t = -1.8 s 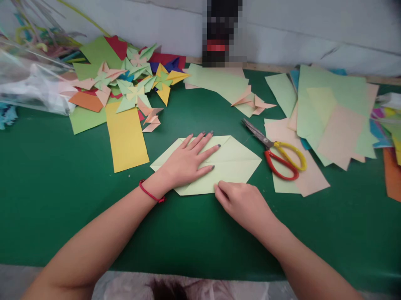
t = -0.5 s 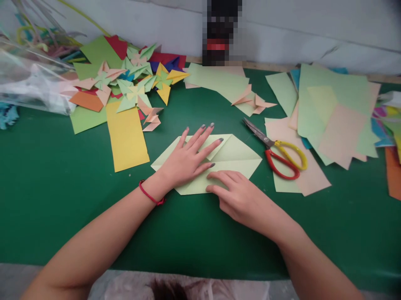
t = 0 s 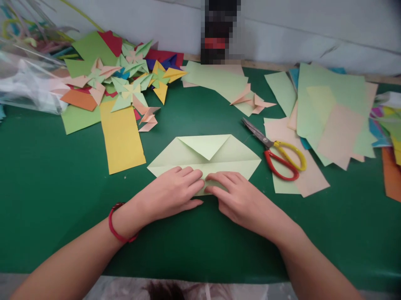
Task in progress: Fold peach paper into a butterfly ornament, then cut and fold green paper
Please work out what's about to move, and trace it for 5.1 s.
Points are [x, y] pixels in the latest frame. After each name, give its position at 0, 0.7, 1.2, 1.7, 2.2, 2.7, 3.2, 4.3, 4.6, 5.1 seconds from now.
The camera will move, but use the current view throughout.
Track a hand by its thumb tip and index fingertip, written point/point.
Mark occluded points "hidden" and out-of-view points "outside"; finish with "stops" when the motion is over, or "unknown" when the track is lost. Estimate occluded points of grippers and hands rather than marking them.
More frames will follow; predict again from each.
left hand: [201, 199]/[196, 189] [197, 189]/[198, 189] [200, 178]/[197, 179] [198, 173]/[197, 170] [198, 171]/[200, 167] [196, 171]/[199, 167] [195, 171]/[200, 167] [217, 203]/[214, 174] [217, 204]/[215, 175] unknown
right hand: [226, 197]/[208, 193] [218, 198]/[208, 188] [224, 178]/[221, 180] [223, 170]/[226, 173] [220, 168]/[226, 172] [220, 168]/[227, 172] [219, 167]/[227, 170] [218, 167]/[225, 171] [221, 168]/[227, 171] [234, 171]/[231, 177]

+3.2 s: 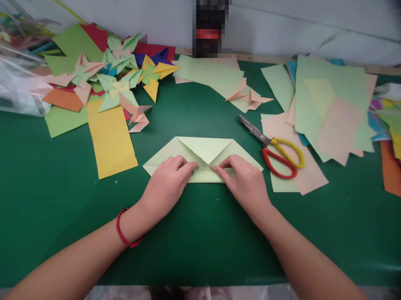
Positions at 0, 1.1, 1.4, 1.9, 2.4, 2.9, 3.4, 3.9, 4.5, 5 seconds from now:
left hand: [190, 172]/[195, 168] [213, 205]/[210, 175] [214, 206]/[211, 176] unknown
right hand: [215, 167]/[223, 170] [214, 167]/[221, 171] [217, 168]/[223, 171] [230, 171]/[228, 177] [232, 179]/[231, 182] [227, 169]/[234, 177] [233, 170]/[235, 178] [233, 169]/[233, 174] [232, 167]/[232, 168] [234, 167]/[232, 166]

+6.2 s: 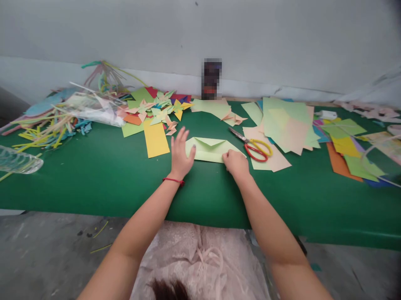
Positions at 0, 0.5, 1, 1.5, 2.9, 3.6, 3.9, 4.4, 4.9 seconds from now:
folded light green paper: [209, 150] [209, 152] [210, 165] [210, 167] [210, 149] [212, 148] [212, 146] [216, 143] [215, 142]
left hand: [194, 145]/[189, 130] [211, 157]/[210, 144] [202, 162]/[215, 155] [203, 163]/[216, 157] [201, 138]/[203, 139] [206, 145]/[205, 145] [205, 147]/[204, 147] [203, 144]/[202, 149] [201, 145]/[198, 149]
right hand: [227, 154]/[227, 158] [234, 146]/[232, 152] [228, 150]/[228, 155] [227, 150]/[226, 148] [220, 149]/[219, 149] [222, 148]/[222, 150] [225, 146]/[227, 149] [230, 143]/[230, 144] [229, 143]/[228, 144]

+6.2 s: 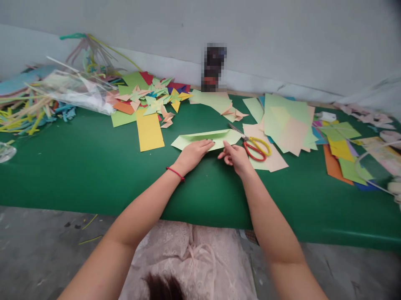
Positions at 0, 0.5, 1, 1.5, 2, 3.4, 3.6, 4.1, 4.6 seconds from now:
folded light green paper: [207, 140] [202, 146] [202, 147] [202, 147] [202, 147] [204, 151] stops
left hand: [208, 151]/[215, 144] [203, 156]/[210, 152] [197, 156]/[200, 154] [202, 159]/[206, 151] [201, 158]/[200, 161] [203, 161]/[200, 162] [202, 161]/[199, 161] [202, 157]/[201, 155] [201, 157]/[201, 154]
right hand: [224, 141]/[225, 149] [212, 160]/[209, 154] [214, 158]/[213, 161] [214, 159]/[208, 153] [217, 158]/[220, 160] [216, 160]/[218, 163] [216, 158]/[216, 161] [214, 155]/[217, 156] [214, 154]/[217, 155]

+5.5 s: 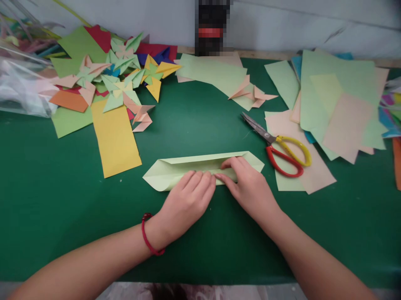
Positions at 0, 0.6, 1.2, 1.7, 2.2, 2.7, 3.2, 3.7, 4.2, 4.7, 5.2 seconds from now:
left hand: [204, 189]/[211, 178] [222, 216]/[215, 181] [221, 215]/[213, 182] [222, 222]/[210, 183] [206, 228]/[190, 185] [199, 229]/[186, 185] [198, 227]/[187, 185] [195, 225]/[191, 187] [195, 225]/[189, 188] [177, 180]/[176, 178] [204, 174]/[201, 168]
right hand: [219, 173]/[222, 171] [223, 175]/[225, 175] [223, 181]/[222, 186] [220, 177]/[224, 183] [219, 177]/[225, 183] [230, 180]/[231, 189] [249, 182]/[251, 191] [231, 175]/[234, 187] [232, 163]/[217, 166] [258, 150]/[258, 160] [235, 155]/[234, 163]

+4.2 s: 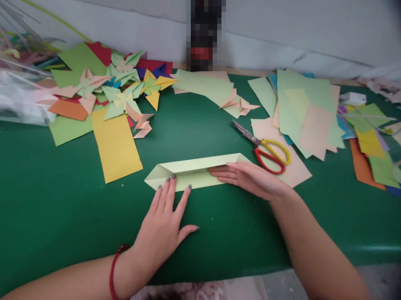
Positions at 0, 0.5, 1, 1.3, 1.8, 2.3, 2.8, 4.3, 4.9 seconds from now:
folded light green paper: [198, 172] [203, 175] [205, 175] [207, 170] [201, 181] [208, 176] [214, 185] [211, 169] [218, 164]
left hand: [196, 224]/[189, 189] [179, 181]/[178, 179] [203, 174]/[199, 169] [213, 169]/[208, 164] [205, 169]/[199, 171] [213, 169]/[212, 168] [221, 185]/[219, 180] [206, 183]/[212, 173] [202, 184]/[212, 178]
right hand: [227, 162]/[214, 167] [248, 151]/[248, 160] [228, 156]/[228, 164] [222, 157]/[222, 164] [238, 150]/[236, 153] [220, 162]/[217, 167] [226, 159]/[220, 159] [231, 145]/[231, 156] [234, 148]/[234, 154]

